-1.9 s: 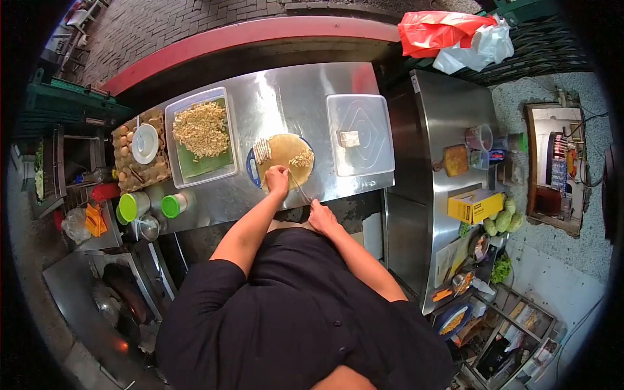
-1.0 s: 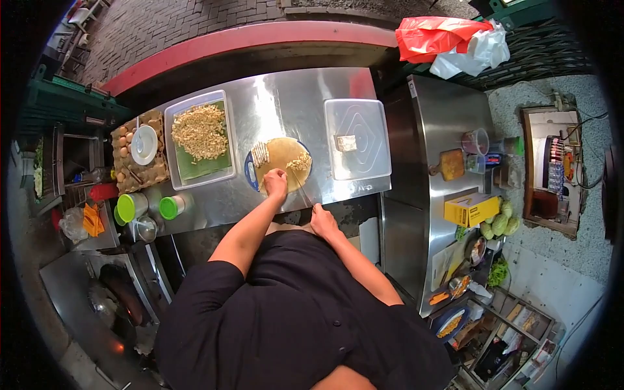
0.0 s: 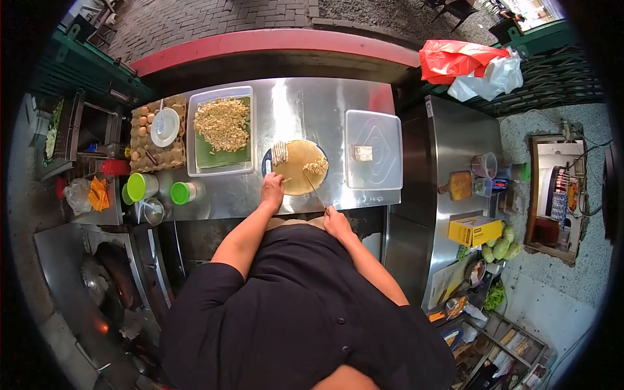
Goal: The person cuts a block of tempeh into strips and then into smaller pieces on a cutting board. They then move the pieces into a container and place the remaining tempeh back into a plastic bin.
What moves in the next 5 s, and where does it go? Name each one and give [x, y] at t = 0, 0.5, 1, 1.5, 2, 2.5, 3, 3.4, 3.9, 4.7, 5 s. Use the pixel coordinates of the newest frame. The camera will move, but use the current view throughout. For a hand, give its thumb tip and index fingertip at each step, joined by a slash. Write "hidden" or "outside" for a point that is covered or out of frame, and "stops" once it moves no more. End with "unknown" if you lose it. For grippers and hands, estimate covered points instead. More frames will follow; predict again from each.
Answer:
kitchen knife: [317, 194] [309, 200] [305, 201] [305, 202] [306, 204] [305, 203] [304, 203] [304, 203] [304, 200] [319, 195] [313, 197]
right hand: [327, 214]/[329, 214] [315, 217]/[318, 217] [309, 219]/[313, 218] [310, 220]/[313, 219] [310, 222]/[313, 221] [310, 221]/[313, 220] [310, 220]/[313, 220] [311, 220]/[314, 220] [312, 219]/[314, 219] [324, 212]/[328, 212] [318, 216]/[321, 216]

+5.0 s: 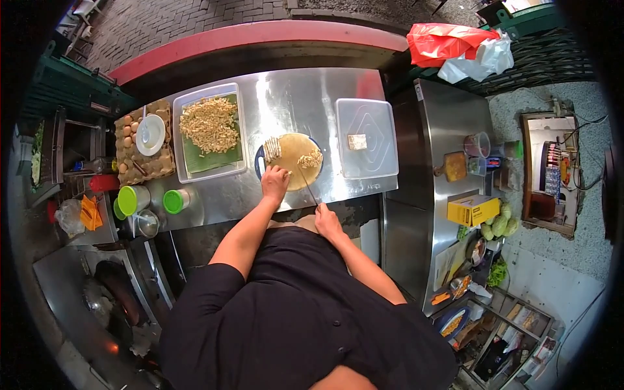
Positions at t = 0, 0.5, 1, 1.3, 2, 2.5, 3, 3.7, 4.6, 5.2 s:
kitchen knife: [310, 191] [299, 194] [299, 194] [300, 194] [314, 192] [299, 197] [299, 196] [323, 187] [316, 183] [304, 192]
bunch of thin tempeh strips: [289, 173] [288, 173] [287, 173] [287, 173] [286, 175] [285, 174] [285, 174] [297, 160] hidden hidden
flat tempeh slice: hidden hidden hidden hidden hidden hidden hidden hidden [256, 156] [284, 173]
left hand: [288, 176]/[287, 174] [285, 176]/[284, 174] [286, 176]/[285, 174] [285, 177]/[284, 175] [284, 181]/[282, 177] [284, 179]/[281, 178] [284, 179]/[281, 178] [294, 158]/[291, 158] [256, 161]/[254, 162] [283, 179]/[277, 176]

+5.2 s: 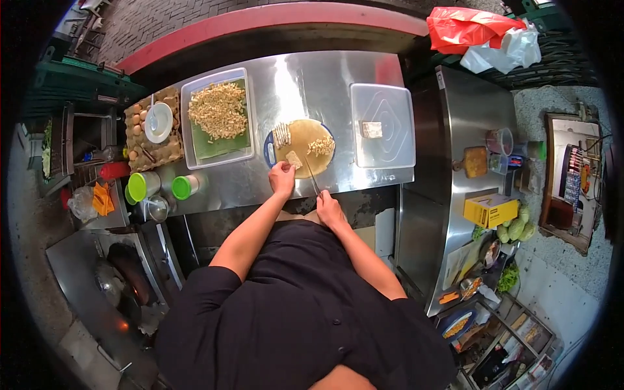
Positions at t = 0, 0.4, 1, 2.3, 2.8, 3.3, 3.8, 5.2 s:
left hand: [292, 166]/[287, 163] [298, 171]/[293, 155] stops

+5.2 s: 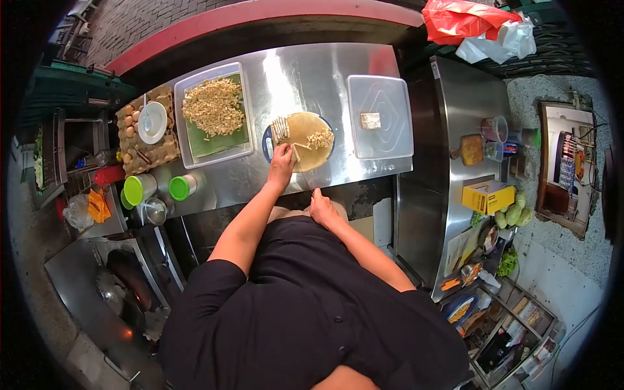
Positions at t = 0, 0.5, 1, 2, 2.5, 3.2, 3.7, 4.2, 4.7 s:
right hand: [312, 199]/[318, 198] [320, 202]/[325, 202] [314, 193]/[320, 193] [306, 191]/[311, 190] [306, 194]/[311, 194] [318, 204]/[323, 203] [308, 193]/[313, 193] [303, 192]/[308, 191] [303, 192]/[307, 190]

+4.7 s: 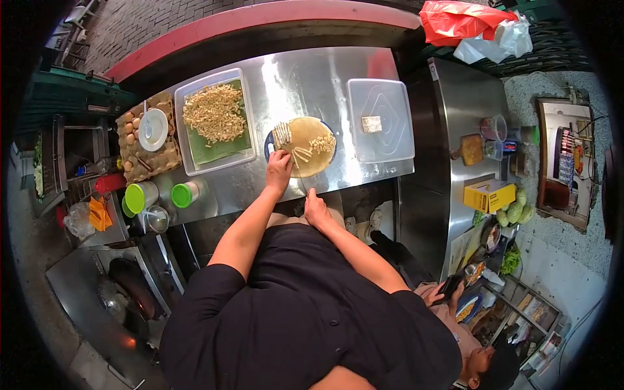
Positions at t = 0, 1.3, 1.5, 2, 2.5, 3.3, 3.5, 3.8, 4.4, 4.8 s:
right hand: [306, 197]/[310, 195] [317, 207]/[321, 205] [310, 202]/[314, 200] [307, 199]/[312, 197] [306, 199]/[310, 197] [306, 198]/[310, 196] [306, 198]/[311, 196] [305, 197]/[310, 196] [306, 199]/[309, 196] [314, 208]/[318, 207]

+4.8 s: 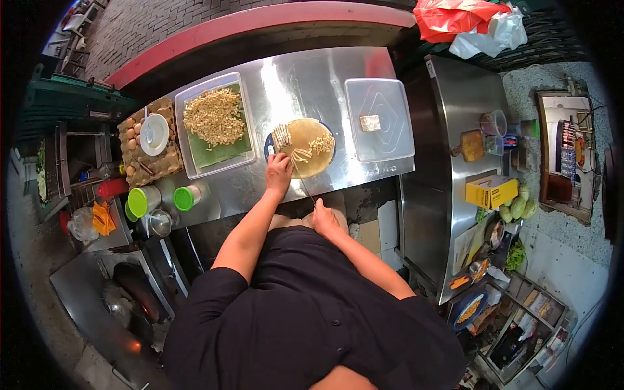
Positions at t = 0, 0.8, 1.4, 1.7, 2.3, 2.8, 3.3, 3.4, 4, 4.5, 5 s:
kitchen knife: [306, 188] [303, 180] [320, 180] [330, 177] [319, 177] [312, 175] [305, 179] stops
flat tempeh slice: [291, 160] [294, 157] [300, 155] [303, 155] [296, 159] [292, 160] [297, 158] stops
left hand: [292, 166]/[289, 158] [292, 167]/[289, 158] [291, 163]/[295, 154] [298, 164]/[306, 154] [295, 167]/[292, 153] [289, 169]/[283, 155] [295, 167]/[296, 156] stops
right hand: [315, 208]/[319, 207] [311, 199]/[315, 198] [326, 201]/[330, 200] [334, 199]/[337, 198] [326, 198]/[329, 197] [319, 194]/[322, 192] [310, 198]/[314, 196] stops

